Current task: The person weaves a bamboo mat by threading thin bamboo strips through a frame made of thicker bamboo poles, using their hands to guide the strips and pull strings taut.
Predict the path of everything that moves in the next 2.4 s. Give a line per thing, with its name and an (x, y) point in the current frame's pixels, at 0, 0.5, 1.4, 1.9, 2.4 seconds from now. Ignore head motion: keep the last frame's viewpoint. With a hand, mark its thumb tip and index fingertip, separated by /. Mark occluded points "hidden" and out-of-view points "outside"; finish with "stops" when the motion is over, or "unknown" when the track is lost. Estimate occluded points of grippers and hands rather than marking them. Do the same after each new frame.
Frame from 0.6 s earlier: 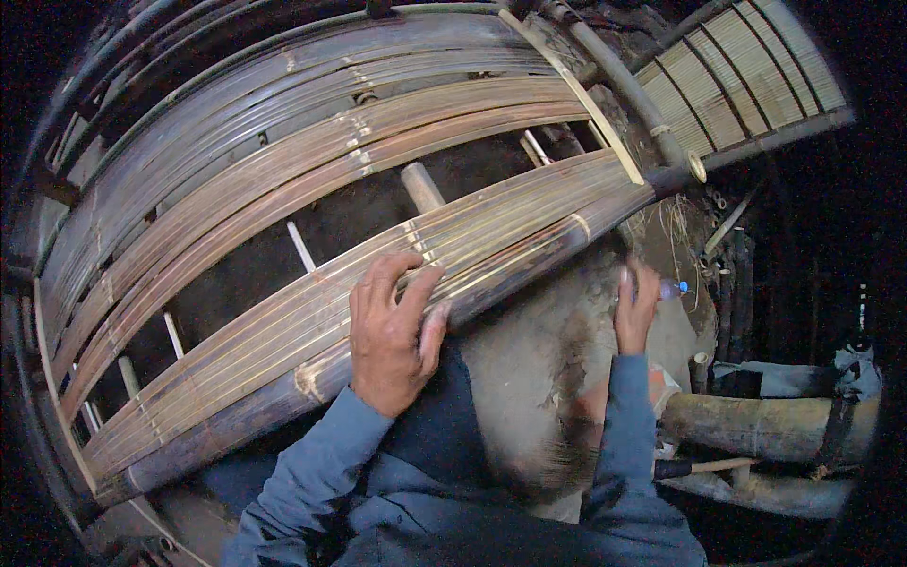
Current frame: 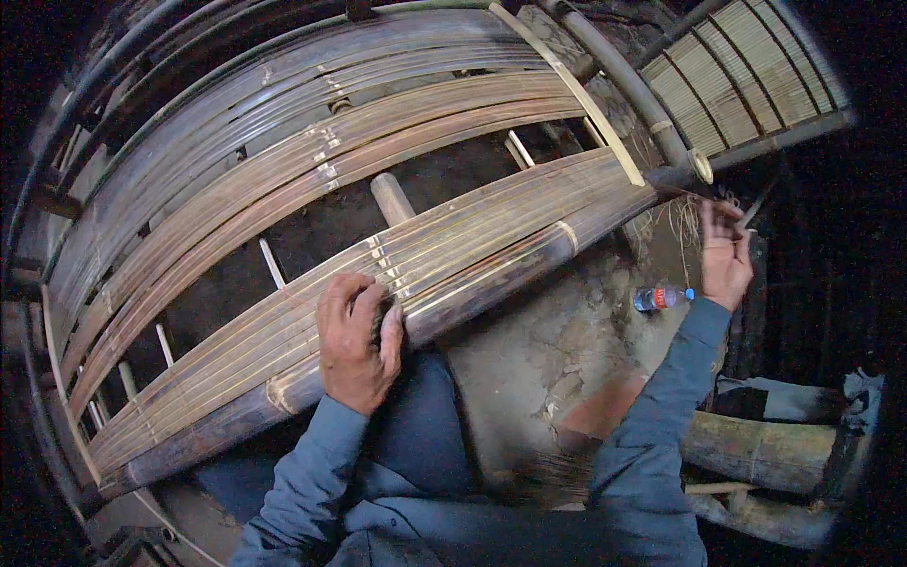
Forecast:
long thin bamboo slat: (210, 264) (210, 264) (210, 264) (201, 276) (219, 324)
thin rattan string: (683, 238) (673, 274) hidden hidden hidden
left hand: (390, 312)/(385, 289) (382, 314)/(377, 295) (149, 449)/(136, 433) (98, 401)/(84, 391) (91, 405)/(91, 408)
right hand: (749, 233)/(742, 225) (779, 324)/(769, 331) (596, 271)/(602, 262) (320, 217)/(308, 195) (305, 269)/(298, 250)

